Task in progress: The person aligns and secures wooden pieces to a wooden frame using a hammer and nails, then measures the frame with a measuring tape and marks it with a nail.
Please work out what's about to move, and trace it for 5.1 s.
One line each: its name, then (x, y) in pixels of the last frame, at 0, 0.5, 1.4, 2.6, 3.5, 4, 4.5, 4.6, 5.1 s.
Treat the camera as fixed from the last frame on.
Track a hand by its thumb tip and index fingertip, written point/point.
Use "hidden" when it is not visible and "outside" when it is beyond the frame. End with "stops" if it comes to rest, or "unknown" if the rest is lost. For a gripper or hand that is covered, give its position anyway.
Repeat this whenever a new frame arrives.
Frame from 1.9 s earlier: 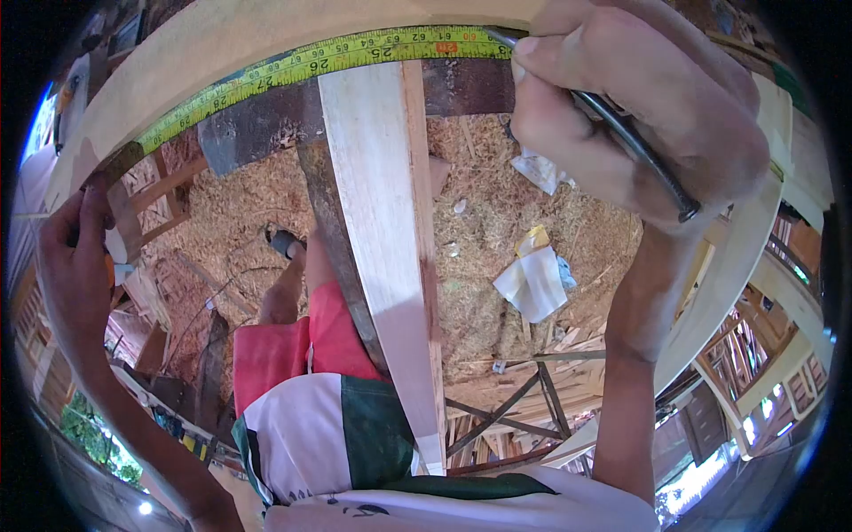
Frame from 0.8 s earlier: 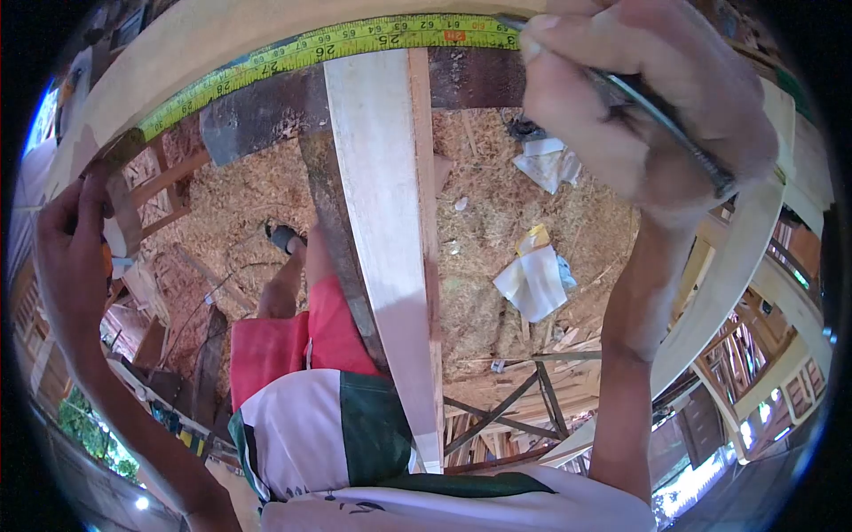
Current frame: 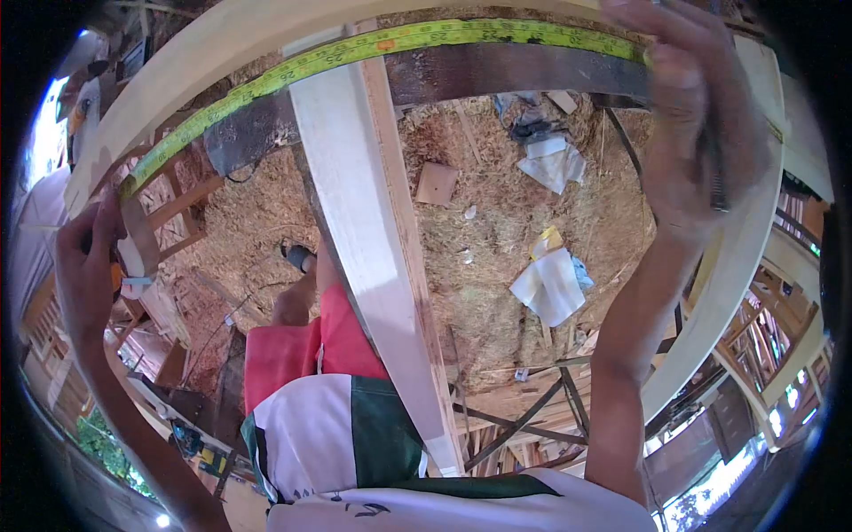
yellow tape measure: (326, 57) (300, 55) (299, 53) (296, 45) (156, 274) (211, 448) (251, 508) (278, 520) (217, 459)
dark marking pen: (716, 166) (594, 81) (533, 46) (524, 60) outside outside hidden hidden hidden
left hand: (107, 199)/(113, 217) (106, 188)/(110, 222) (108, 187)/(112, 212) (107, 185)/(113, 211) (166, 401)/(93, 322) (117, 444)/(51, 350) (269, 467)/(281, 431) (299, 502)/(308, 477) (345, 492)/(354, 476)
right hand: (619, 18)/(632, 15) (505, 45)/(525, 45) (500, 8)/(507, 68) (453, 98)/(451, 96) (471, 529)/outside outside/(369, 502) (262, 523)/(272, 499) (276, 530)/(286, 513) (219, 462)/(217, 456)

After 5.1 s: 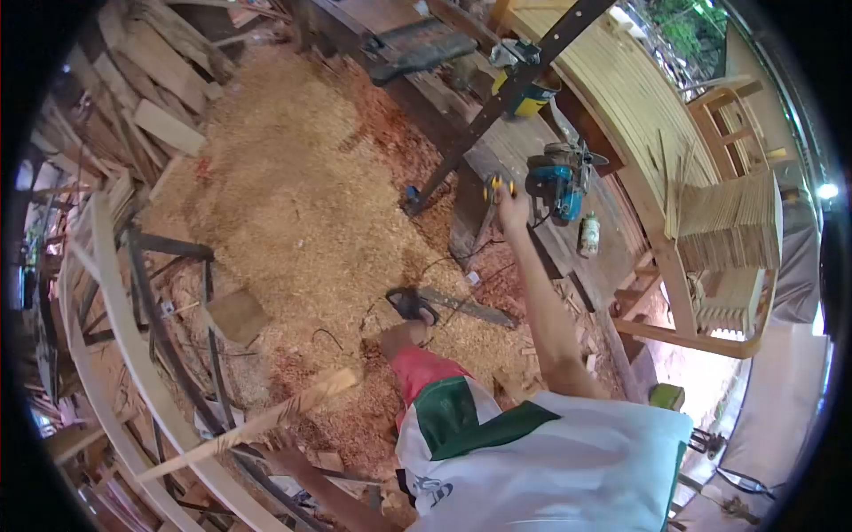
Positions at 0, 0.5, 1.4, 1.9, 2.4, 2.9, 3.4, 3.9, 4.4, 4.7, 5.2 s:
yellow tape measure: (501, 189) (502, 149) hidden hidden hidden hidden hidden hidden hidden hidden hidden
claw hammer: hidden hidden hidden hidden hidden (44, 340) (44, 340) (44, 333) (37, 312) (41, 297) (42, 280)
bunch of small nails: hidden hidden hidden hidden hidden hidden hidden hidden hidden (44, 346) (32, 292)
left hand: (260, 445)/(262, 439) (282, 424)/(268, 430) (127, 327)/(125, 350) (84, 258)/(86, 277) (75, 274)/(74, 280) (39, 316)/(39, 318) (39, 342)/(40, 344) (43, 350)/(43, 351) (43, 348)/(43, 349) (44, 344)/(45, 345) (32, 290)/(32, 284)
right hand: (496, 190)/(500, 189) (504, 153)/(509, 152) (283, 83)/(290, 84) (167, 96)/(172, 96) (106, 154)/(110, 153) (63, 246)/(66, 244) (38, 326)/(40, 324) (44, 338)/(43, 330) (36, 314)/(36, 310) (38, 302)/(39, 298) (41, 287)/(43, 284)

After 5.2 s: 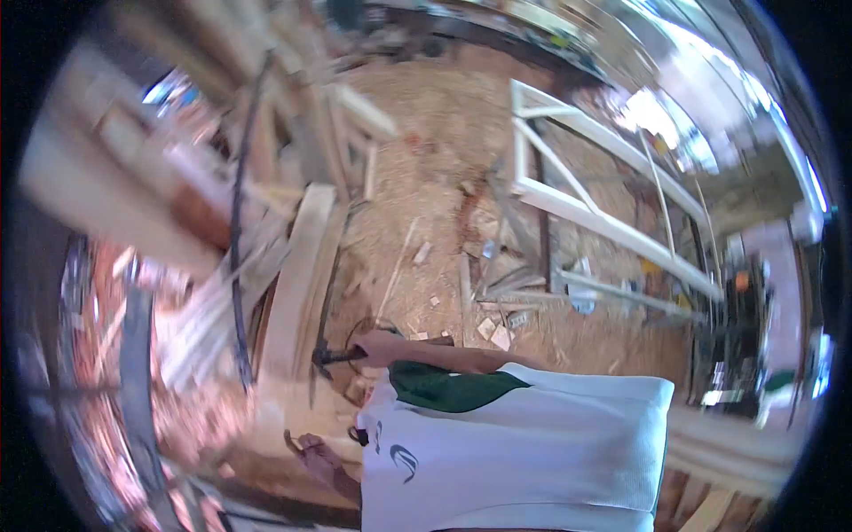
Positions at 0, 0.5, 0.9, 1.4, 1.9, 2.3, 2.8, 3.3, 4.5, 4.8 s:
claw hammer: (343, 355) (418, 198) (446, 115) (470, 73) (507, 59) (551, 70) (600, 122) (619, 138) stops
long thin wooden strip: (660, 197) (660, 197) (660, 197) (660, 197) (660, 197) (660, 197) (640, 193) (635, 194) (622, 186) (619, 184)
bunch of small nails: (304, 450) (331, 230) hidden hidden hidden hidden hidden hidden hidden hidden
left hand: (304, 442)/(287, 430) (328, 212)/(333, 214) (394, 98)/(393, 95) (422, 58)/(419, 61) (437, 52)/(432, 51) (568, 57)/(568, 56) (647, 150)/(653, 153) (647, 158)/(651, 161) stops
right hand: (363, 360)/(363, 349) (419, 208)/(422, 206) (441, 115)/(448, 121) (469, 72)/(475, 79) (502, 55)/(500, 60) (547, 63)/(545, 65) (601, 117)/(599, 120) (619, 130)/(618, 137) stops

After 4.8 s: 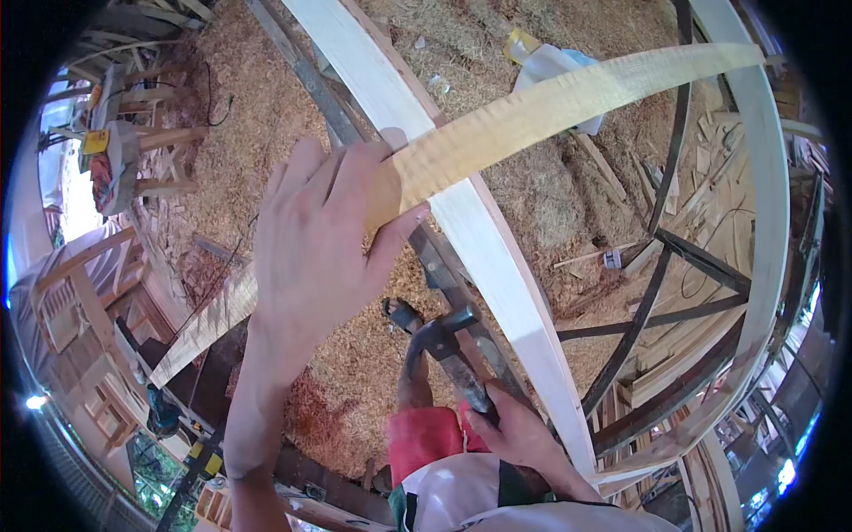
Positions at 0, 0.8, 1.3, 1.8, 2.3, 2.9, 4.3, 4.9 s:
claw hammer: (462, 372) (473, 359) (457, 383) (428, 418) (480, 385) (459, 393) (783, 209) (776, 206)
long thin wooden strip: (433, 160) (436, 154) (418, 123) (411, 120) (397, 117) (395, 117) (462, 134) (440, 133)
left hand: (411, 207)/(388, 146) (410, 207)/(396, 172) (410, 202)/(385, 163) (404, 197)/(377, 178) (407, 197)/(387, 169) (411, 195)/(394, 167) (429, 206)/(377, 172) (422, 203)/(391, 136)
right hand: (470, 419)/(481, 394) (482, 402)/(494, 370) (461, 434)/(475, 409) (447, 462)/(458, 438) (482, 430)/(497, 398) (465, 437)/(471, 411) (781, 168)/(775, 165) (776, 156)/(777, 165)

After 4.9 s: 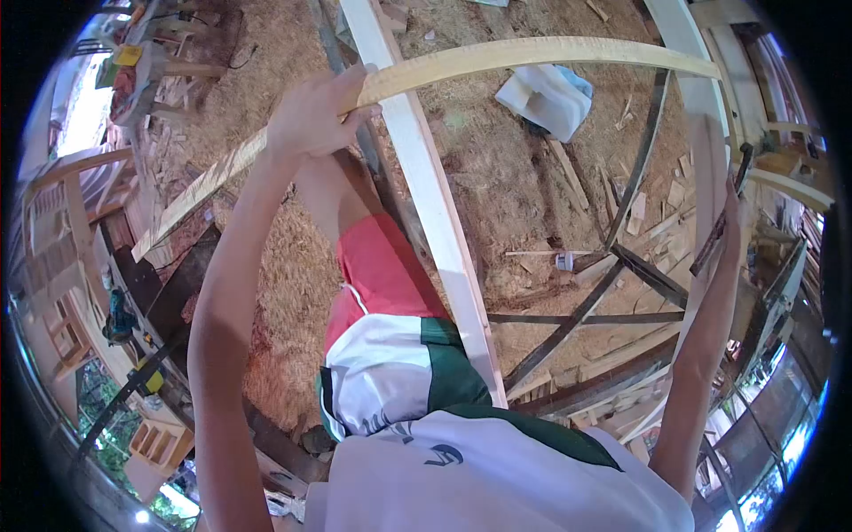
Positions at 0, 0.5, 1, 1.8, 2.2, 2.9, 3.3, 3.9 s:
claw hammer: (723, 219) (723, 215) (721, 216) (723, 215) (722, 216) (653, 239) (436, 246) (413, 267)
long thin wooden strip: (397, 78) (390, 82) (392, 84) (365, 98) (364, 100) (351, 102) stops
bunch of small nails: hidden hidden hidden hidden hidden (321, 275) (335, 308) (374, 307)
left hand: (372, 108)/(365, 71) (373, 107)/(362, 76) (370, 117)/(354, 100) (374, 116)/(353, 98) (375, 115)/(357, 78) (285, 251)/(297, 241) (319, 294)/(303, 269) (368, 291)/(345, 261)
right hand: (727, 173)/(731, 185) (723, 170)/(731, 186) (719, 169)/(726, 182) (719, 165)/(725, 175) (720, 164)/(726, 173) (636, 228)/(636, 234) (432, 268)/(454, 250) (391, 326)/(395, 308)

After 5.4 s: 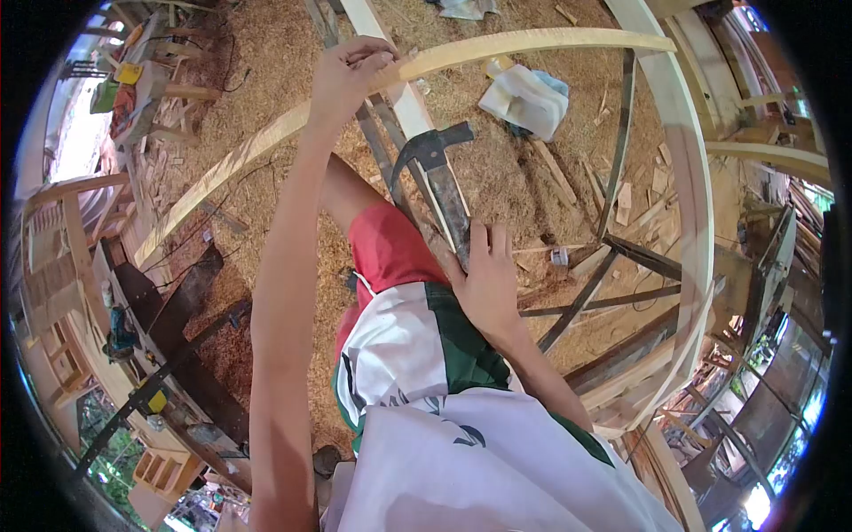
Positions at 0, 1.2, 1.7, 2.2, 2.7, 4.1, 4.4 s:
claw hammer: (449, 199) (488, 95) (440, 77) (519, 185) (387, 251) (715, 216) (712, 211)
left hand: (385, 59)/(390, 53) (388, 63)/(390, 58) (389, 69)/(383, 64) (394, 88)/(381, 62) (383, 96)/(373, 67) (386, 96)/(371, 64) (384, 100)/(366, 81)
right hand: (454, 256)/(477, 222) (488, 135)/(498, 101) (455, 119)/(468, 81) (515, 231)/(519, 212) (418, 325)/(406, 261) (709, 199)/(712, 203) (700, 198)/(711, 206)

